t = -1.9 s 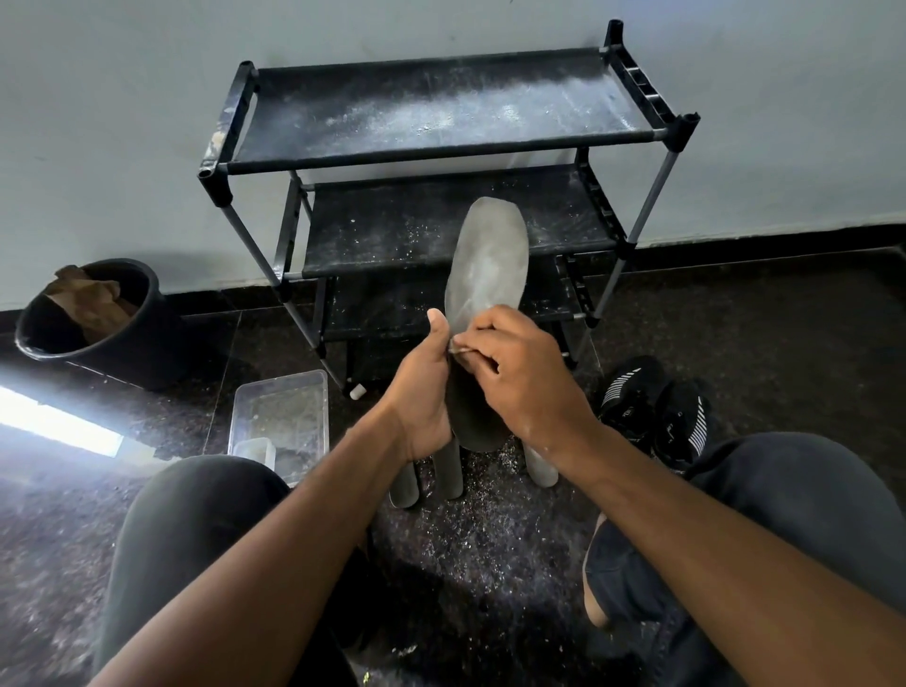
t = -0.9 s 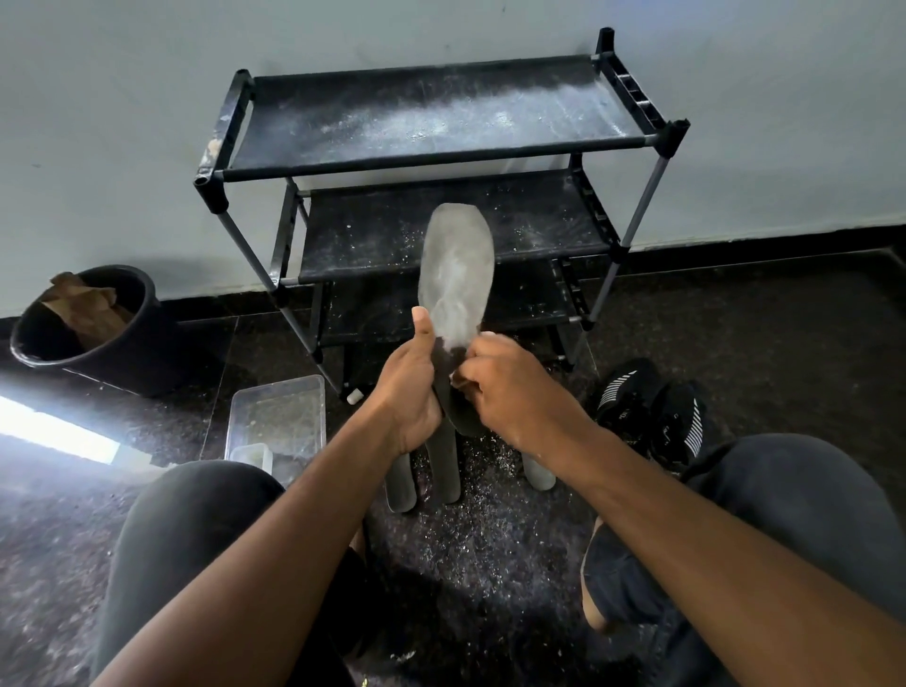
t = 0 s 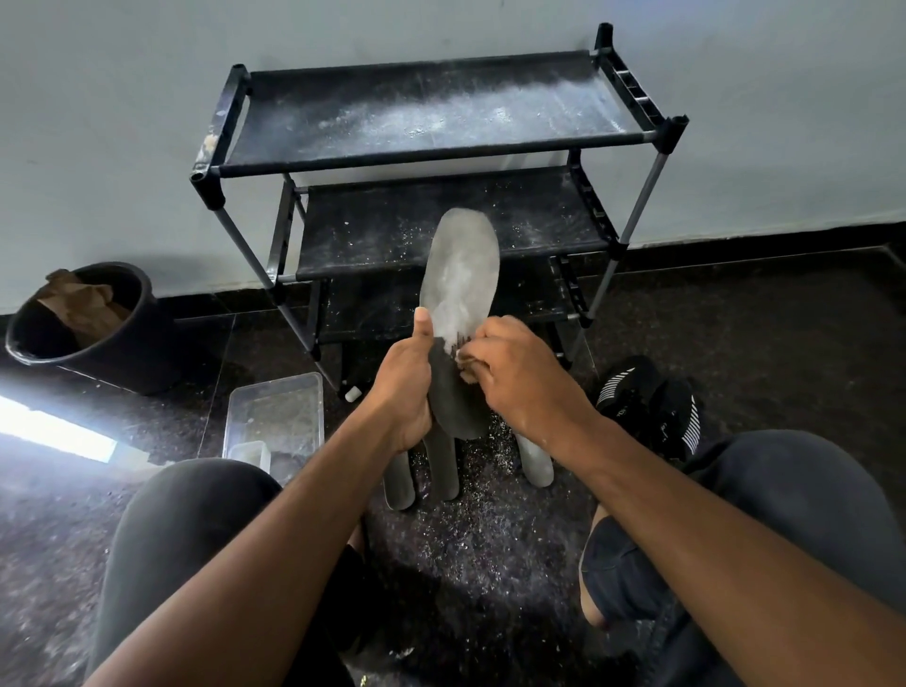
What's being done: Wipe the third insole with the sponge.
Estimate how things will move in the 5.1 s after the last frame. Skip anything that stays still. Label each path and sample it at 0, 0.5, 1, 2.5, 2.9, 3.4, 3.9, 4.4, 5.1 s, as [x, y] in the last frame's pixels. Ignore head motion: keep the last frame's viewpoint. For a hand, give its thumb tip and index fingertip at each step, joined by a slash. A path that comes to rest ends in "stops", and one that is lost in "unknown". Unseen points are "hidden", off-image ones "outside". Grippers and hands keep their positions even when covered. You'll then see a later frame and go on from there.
grey shoe insole: [457, 326] [441, 319] [464, 323] [442, 329] [454, 320] [457, 321] [446, 317] [470, 367] [457, 333]
small beige sponge: [463, 363] [458, 350] [455, 355] [447, 382] [448, 362] [447, 368] [450, 391] [454, 339] [449, 367]
left hand: [422, 312]/[471, 335] [410, 307]/[459, 323] [437, 319]/[485, 340] [408, 307]/[466, 331] [427, 312]/[478, 333] [431, 309]/[481, 334] [393, 294]/[462, 315] [433, 315]/[498, 334] [418, 308]/[485, 326]
right hand: [471, 363]/[469, 368] [459, 371]/[456, 343] [464, 359]/[455, 355] [457, 384]/[441, 381] [457, 370]/[443, 361] [455, 372]/[442, 365] [452, 393]/[440, 389] [462, 343]/[454, 337] [458, 361]/[446, 360]

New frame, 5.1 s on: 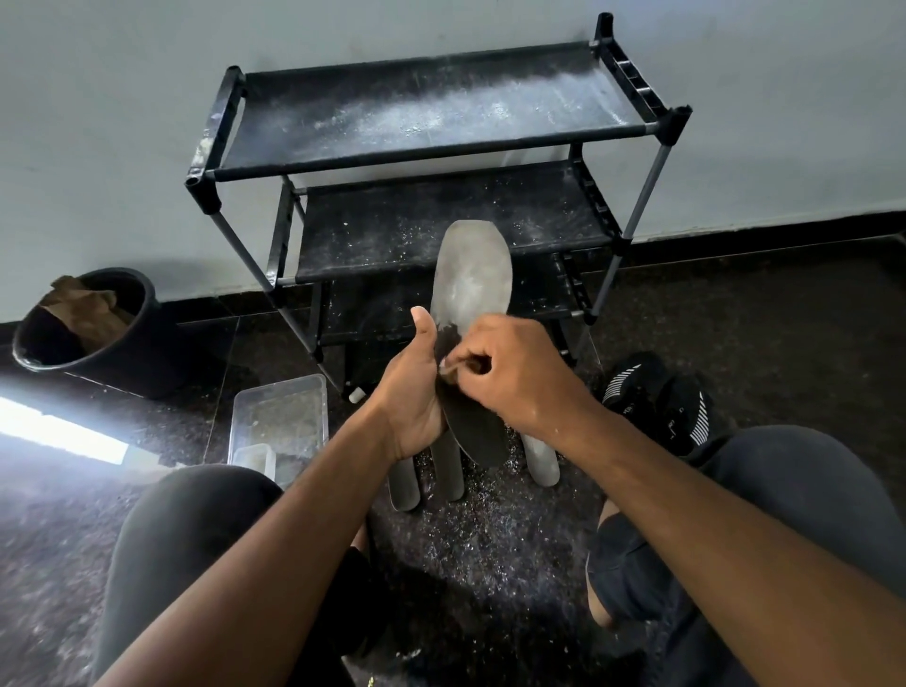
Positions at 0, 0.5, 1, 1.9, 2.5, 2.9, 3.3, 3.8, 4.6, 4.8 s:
grey shoe insole: [456, 334] [469, 355] [462, 351] [452, 335] [460, 343] [460, 351] [459, 347] [462, 351] [463, 356] [448, 350]
small beige sponge: [447, 370] [474, 331] [466, 333] [450, 353] [472, 325] [477, 321] [475, 340] [491, 319] [480, 326] [453, 371]
left hand: [416, 310]/[484, 327] [434, 312]/[497, 331] [425, 308]/[484, 325] [417, 306]/[474, 328] [424, 312]/[477, 331] [427, 313]/[479, 340] [424, 311]/[471, 338] [433, 314]/[479, 340] [436, 319]/[479, 345] [424, 312]/[471, 341]
right hand: [457, 363]/[444, 363] [482, 333]/[473, 329] [470, 341]/[472, 326] [463, 361]/[462, 361] [481, 329]/[486, 328] [489, 329]/[485, 326] [485, 344]/[476, 338] [502, 321]/[493, 313] [492, 328]/[481, 320] [457, 372]/[450, 367]

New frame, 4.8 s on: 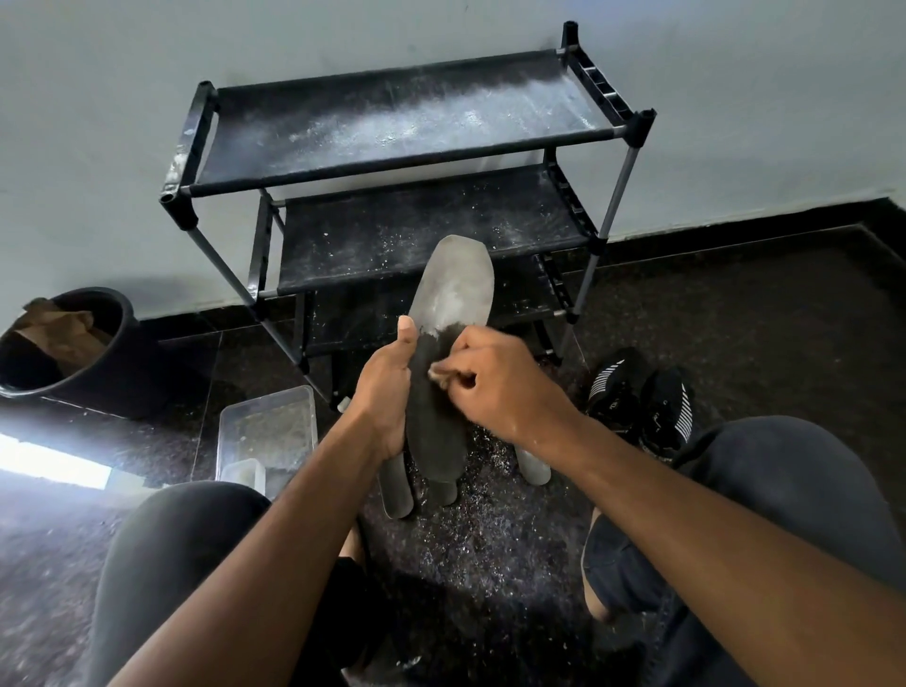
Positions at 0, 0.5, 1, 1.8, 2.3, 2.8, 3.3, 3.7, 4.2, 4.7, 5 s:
grey shoe insole: [433, 354] [426, 344] [428, 347] [430, 329] [437, 328] [407, 324] [417, 337] [437, 371] [437, 381] [433, 400] [449, 395]
small beige sponge: [439, 375] [423, 386] [422, 378] [421, 364] [421, 366] [424, 394] [435, 374] [436, 351] [430, 357] [423, 388] [441, 347]
left hand: [408, 319]/[456, 344] [388, 312]/[445, 336] [393, 314]/[450, 335] [388, 307]/[447, 323] [403, 309]/[460, 330] [358, 303]/[432, 313] [364, 289]/[441, 310] [387, 308]/[459, 326] [394, 311]/[463, 331] [390, 307]/[462, 335] [403, 315]/[475, 337]
right hand: [443, 376]/[436, 371] [430, 391]/[419, 385] [433, 378]/[424, 373] [429, 366]/[427, 360] [432, 368]/[429, 368] [432, 391]/[437, 400] [441, 376]/[430, 374] [443, 355]/[442, 351] [435, 360]/[434, 358] [426, 391]/[430, 391] [444, 347]/[443, 344]

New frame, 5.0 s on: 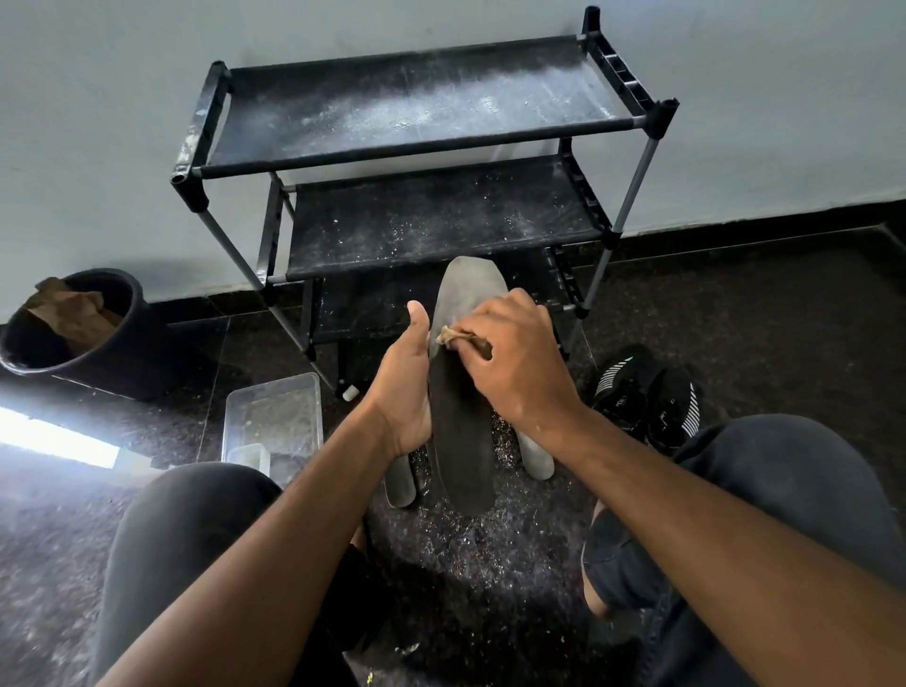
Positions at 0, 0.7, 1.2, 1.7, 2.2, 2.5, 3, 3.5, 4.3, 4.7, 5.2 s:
small beige sponge: [449, 337] [437, 355] [432, 365] [435, 355] [449, 339] [438, 351] [457, 333] [468, 321] [483, 303] stops
right hand: [452, 337]/[451, 334] [442, 362]/[438, 362] [436, 364]/[430, 361] [443, 354]/[443, 355] [454, 340]/[457, 342] [445, 357]/[444, 354] [462, 336]/[467, 339] [473, 322]/[475, 326] [490, 306]/[488, 303] stops

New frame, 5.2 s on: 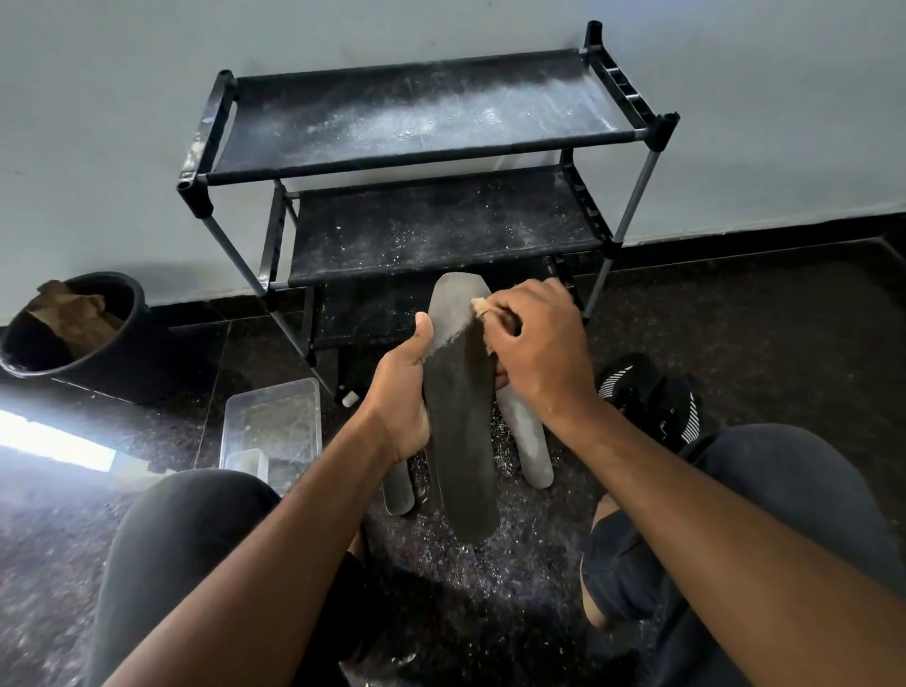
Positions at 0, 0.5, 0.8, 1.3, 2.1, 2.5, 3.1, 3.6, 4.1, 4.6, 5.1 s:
grey shoe insole: [460, 404] [459, 407] [459, 405] [463, 412] [461, 412] [449, 416] [458, 421] [462, 424] stops
small beige sponge: [481, 307] [449, 340] [450, 331] [457, 322] [454, 317] [429, 361] [454, 328] [467, 310] [460, 325] [450, 335] [476, 300]
left hand: [423, 317]/[489, 339] [424, 315]/[481, 335] [420, 317]/[482, 335] [434, 326]/[485, 336] [417, 319]/[486, 339] [399, 303]/[470, 328] [430, 315]/[488, 335] [442, 327]/[493, 340] [441, 324]/[495, 338] [440, 324]/[489, 338] [448, 328]/[505, 343]
right hand: [487, 309]/[487, 307] [452, 346]/[451, 343] [457, 332]/[456, 324] [462, 326]/[463, 317] [460, 321]/[469, 318] [433, 367]/[439, 363] [457, 331]/[461, 329] [471, 314]/[473, 319] [461, 328]/[465, 335] [448, 338]/[455, 343] [481, 301]/[481, 297]

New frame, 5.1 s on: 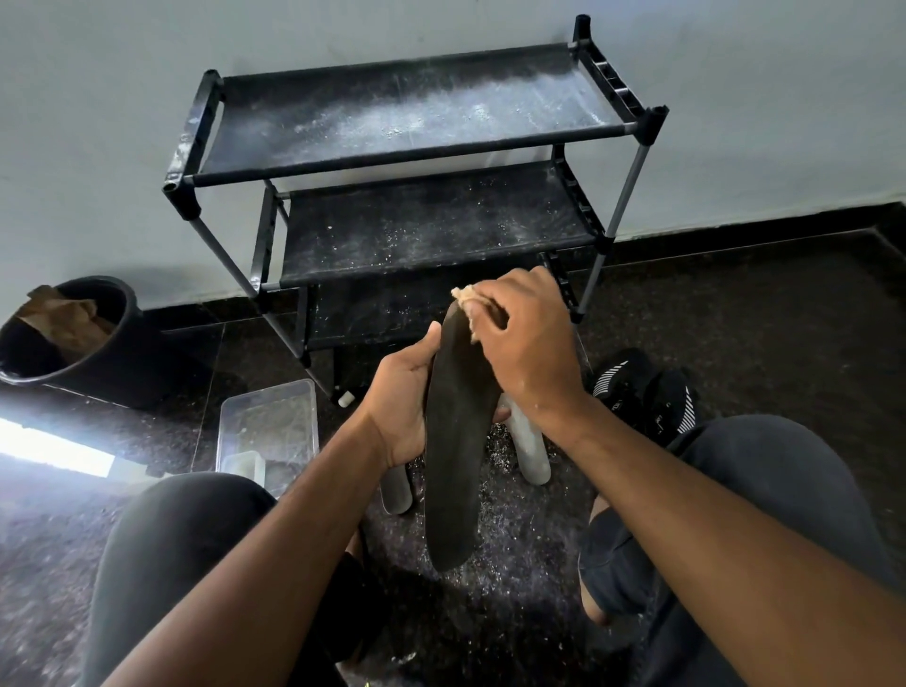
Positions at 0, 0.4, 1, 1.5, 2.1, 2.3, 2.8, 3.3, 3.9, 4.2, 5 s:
small beige sponge: [466, 297] [469, 296] [464, 301] [473, 298] [462, 311] [459, 319] [464, 319] [481, 309] [486, 305] [482, 303] [471, 310]
left hand: [439, 326]/[496, 340] [439, 326]/[496, 340] [439, 326]/[497, 341] [430, 321]/[487, 337] [418, 317]/[481, 335] [419, 317]/[480, 336] [416, 314]/[480, 334] [418, 311]/[482, 333] [436, 319]/[495, 342] stops
right hand: [471, 299]/[471, 295] [474, 298]/[470, 294] [470, 302]/[468, 297] [480, 303]/[477, 303] [470, 312]/[470, 311] [465, 323]/[462, 322] [468, 321]/[466, 322] [485, 314]/[487, 316] [491, 308]/[489, 309] [485, 305]/[483, 301] [478, 310]/[473, 307]

